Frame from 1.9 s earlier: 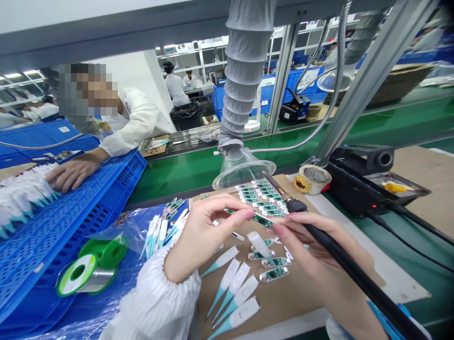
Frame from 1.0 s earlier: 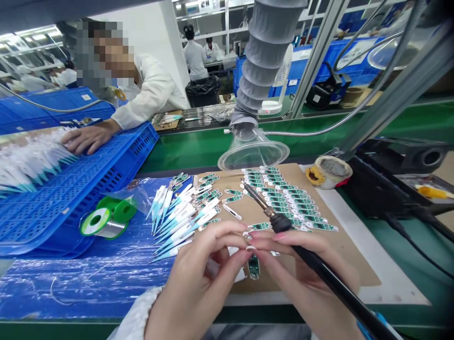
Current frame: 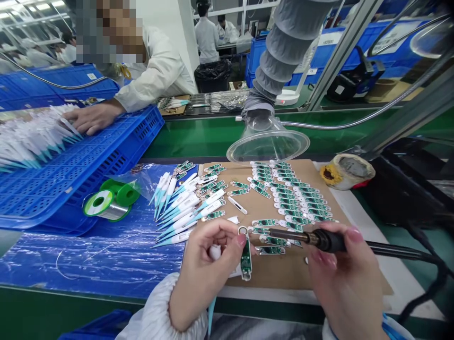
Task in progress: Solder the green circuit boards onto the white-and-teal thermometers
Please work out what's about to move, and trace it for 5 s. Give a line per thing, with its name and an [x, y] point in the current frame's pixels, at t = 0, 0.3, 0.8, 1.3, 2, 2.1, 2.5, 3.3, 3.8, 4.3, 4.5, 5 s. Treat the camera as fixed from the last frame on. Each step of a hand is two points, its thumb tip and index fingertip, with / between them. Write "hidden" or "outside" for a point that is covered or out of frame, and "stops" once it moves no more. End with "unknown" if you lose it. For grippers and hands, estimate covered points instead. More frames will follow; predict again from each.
black soldering iron: [337, 243] [326, 243] [324, 242] [340, 237] [352, 231] [367, 224] [339, 250] [359, 243] [338, 244] [347, 234] [364, 236] [362, 236]
green circuit board: [245, 255] [247, 261] [250, 264] [240, 256] [247, 259] [254, 250] [281, 242] [258, 206] [268, 212] [267, 211] [188, 154] [184, 167]
white-and-teal thermometer: [214, 274] [214, 281] [217, 280] [222, 276] [225, 275] [225, 269] [239, 256] [228, 243] [235, 251] [230, 249] [165, 190] [165, 188]
left hand: [248, 229]/[243, 245] [250, 232]/[246, 248] [254, 237]/[248, 253] [254, 246]/[253, 259] [257, 250]/[262, 259] [260, 247]/[268, 253] [267, 241]/[280, 244] [246, 225]/[255, 235] [255, 233]/[265, 246] [248, 227]/[253, 241] [185, 171]/[186, 178] [183, 169]/[180, 169]
right hand: [346, 223]/[321, 226] [325, 223]/[308, 228] [325, 222]/[313, 234] [337, 216]/[321, 227] [367, 212]/[335, 221] [393, 217]/[348, 211] [295, 246]/[316, 238] [386, 232]/[345, 224] [340, 226]/[320, 228] [353, 218]/[343, 228] [363, 220]/[362, 239] [363, 221]/[354, 230]

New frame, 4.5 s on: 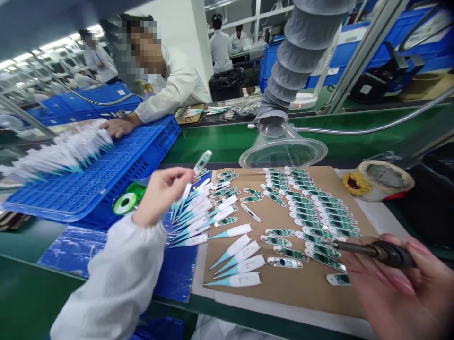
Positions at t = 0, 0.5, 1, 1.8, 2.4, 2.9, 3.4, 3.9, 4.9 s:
black soldering iron: [394, 255] [391, 255] [383, 248] [337, 263] [313, 272] [314, 271] [312, 270] [329, 264] [328, 258]
green circuit board: [202, 163] [198, 173] [202, 173] stops
green circuit board: hidden hidden hidden [292, 252] [267, 254] [267, 250] [267, 251] [270, 268] [270, 271]
white-and-teal thermometer: [233, 232] [233, 232] [237, 230] [242, 224] [230, 251] [233, 249] [233, 249] [246, 263] [242, 264]
left hand: [199, 177]/[199, 184] [197, 175]/[194, 175] [239, 230]/[240, 229] [229, 235]/[247, 224] [256, 239]/[268, 244] [255, 236]/[265, 243] [254, 240]/[266, 244] [263, 255]/[281, 251] [274, 254]/[277, 265]
right hand: [392, 237]/[391, 259] [393, 238]/[381, 248] [404, 244]/[368, 228] [302, 251]/[302, 242] [275, 263]/[280, 255] [277, 258]/[279, 253] [276, 259]/[280, 258] [283, 259]/[299, 246] [283, 254]/[297, 242]

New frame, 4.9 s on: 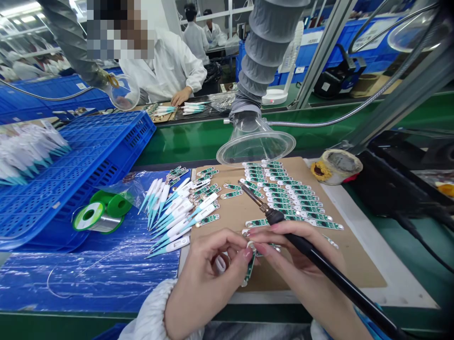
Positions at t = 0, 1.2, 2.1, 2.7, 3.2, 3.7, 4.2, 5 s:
black soldering iron: [299, 244] [315, 244] [323, 239] [324, 238] [329, 241] [334, 233] [316, 237] [342, 228]
green circuit board: [249, 265] [241, 268] [229, 260] [262, 251] [275, 240] [237, 210] [243, 212] [174, 159]
white-and-teal thermometer: [220, 264] [210, 265] [214, 262] [220, 263] [217, 256] [215, 250] [215, 252] [151, 192]
left hand: [252, 248]/[255, 258] [241, 238]/[238, 254] [246, 248]/[246, 260] [253, 241]/[263, 243] [244, 252]/[261, 240] [237, 227]/[238, 248] [240, 231]/[243, 252] [174, 174]/[175, 179]
right hand: [261, 246]/[272, 233] [313, 226]/[302, 234] [320, 217]/[309, 231] [327, 240]/[315, 223] [283, 240]/[305, 224] [349, 223]/[320, 217] [318, 220]/[302, 225] [342, 218]/[338, 220]

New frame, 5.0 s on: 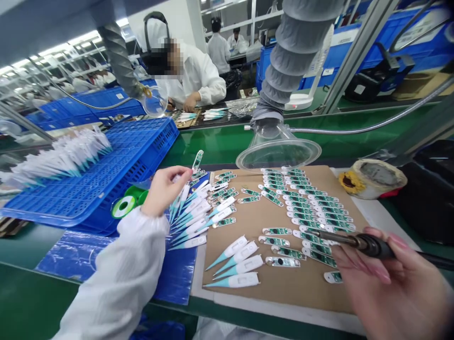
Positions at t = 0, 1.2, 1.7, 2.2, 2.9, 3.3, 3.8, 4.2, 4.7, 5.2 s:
black soldering iron: [376, 247] [356, 251] [317, 244] [321, 246] [301, 254] [308, 250] [306, 251] [315, 250] [307, 260] [307, 260]
green circuit board: hidden hidden [283, 243] [276, 233] [267, 245] [248, 248] [261, 243] [269, 239] [260, 239] [258, 239]
white-and-teal thermometer: [229, 251] [238, 238] [241, 220] [237, 225] [241, 232] [222, 230] [238, 232] [225, 230] [228, 243] [226, 241]
left hand: [196, 176]/[196, 181] [250, 237]/[256, 229] [244, 219]/[264, 209] [243, 226]/[258, 214] [263, 232]/[272, 223] [238, 223]/[240, 216] [258, 226]/[259, 217] [242, 226]/[245, 220] [247, 229]/[249, 229] [250, 228]/[257, 230]
right hand: [376, 236]/[370, 238] [335, 240]/[327, 227] [287, 233]/[283, 218] [282, 233]/[289, 222] [273, 243]/[271, 230] [278, 248]/[283, 236] [269, 250]/[277, 226] [277, 242]/[287, 232] [269, 253]/[279, 246] [268, 252]/[275, 249]

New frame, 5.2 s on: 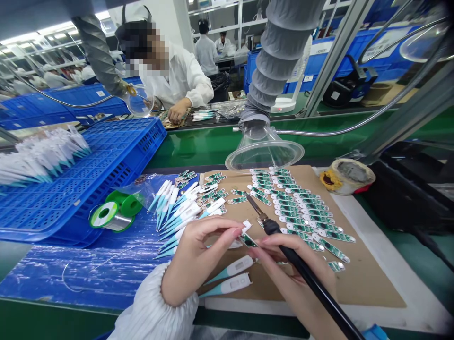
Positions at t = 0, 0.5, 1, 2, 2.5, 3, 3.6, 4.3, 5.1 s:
black soldering iron: [294, 257] [294, 256] [295, 257] [307, 253] [306, 253] [333, 247] [323, 248] [330, 245] [325, 244]
green circuit board: [248, 240] [249, 239] [250, 240] [256, 256] [256, 261] [240, 256] [247, 264] [233, 260] [253, 239]
white-and-teal thermometer: [216, 244] [219, 242] [217, 244] [230, 260] [225, 264] [209, 256] [213, 260] [215, 262] [222, 255]
left hand: [240, 228]/[247, 230] [242, 230]/[247, 233] [241, 230]/[247, 233] [248, 246]/[257, 234] [252, 249]/[259, 253] [242, 233]/[242, 248] [249, 237]/[247, 251] [253, 252]/[253, 260] [256, 241]/[265, 242]
right hand: [258, 252]/[264, 248] [258, 252]/[267, 246] [258, 251]/[268, 246] [266, 248]/[279, 241] [266, 248]/[278, 242] [344, 231]/[318, 233] [318, 229]/[309, 238] [326, 225]/[316, 241] [306, 244]/[307, 227]

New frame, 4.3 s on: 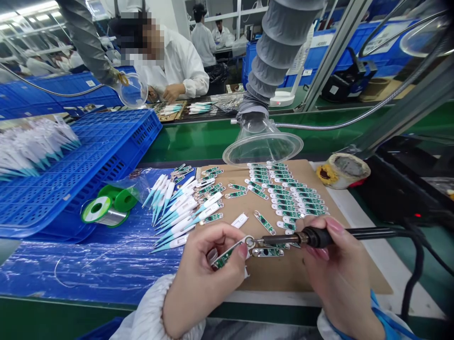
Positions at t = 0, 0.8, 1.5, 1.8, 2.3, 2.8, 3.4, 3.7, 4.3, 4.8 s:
black soldering iron: [326, 237] [322, 237] [327, 233] [336, 235] [320, 237] [336, 227] [342, 229] [342, 226] [307, 235] [297, 239]
green circuit board: [231, 254] [252, 232] [267, 228] [238, 202] [252, 208] [250, 207] [173, 173] [183, 171] stops
white-and-teal thermometer: [212, 257] [220, 248] [225, 255] [207, 237] [212, 248] [214, 247] [151, 187] [154, 191] stops
white-and-teal thermometer: [236, 225] [236, 225] [236, 225] [236, 225] [236, 225] [236, 225] [236, 225] [236, 225] [260, 224] [219, 208]
left hand: [250, 245]/[250, 253] [253, 234]/[263, 236] [243, 239]/[252, 243] [233, 217]/[239, 234] [242, 227]/[252, 243] [239, 226]/[247, 242] [164, 175]/[160, 176] [220, 212]/[218, 209] [263, 228]/[280, 226] [227, 212]/[237, 197]
right hand: [324, 218]/[313, 234] [303, 237]/[304, 220] [291, 227]/[306, 210] [360, 226]/[323, 218] [326, 220]/[308, 225] [336, 213]/[327, 224] [343, 216]/[338, 224] [366, 215]/[332, 214] [286, 224]/[280, 204] [271, 236]/[271, 225]

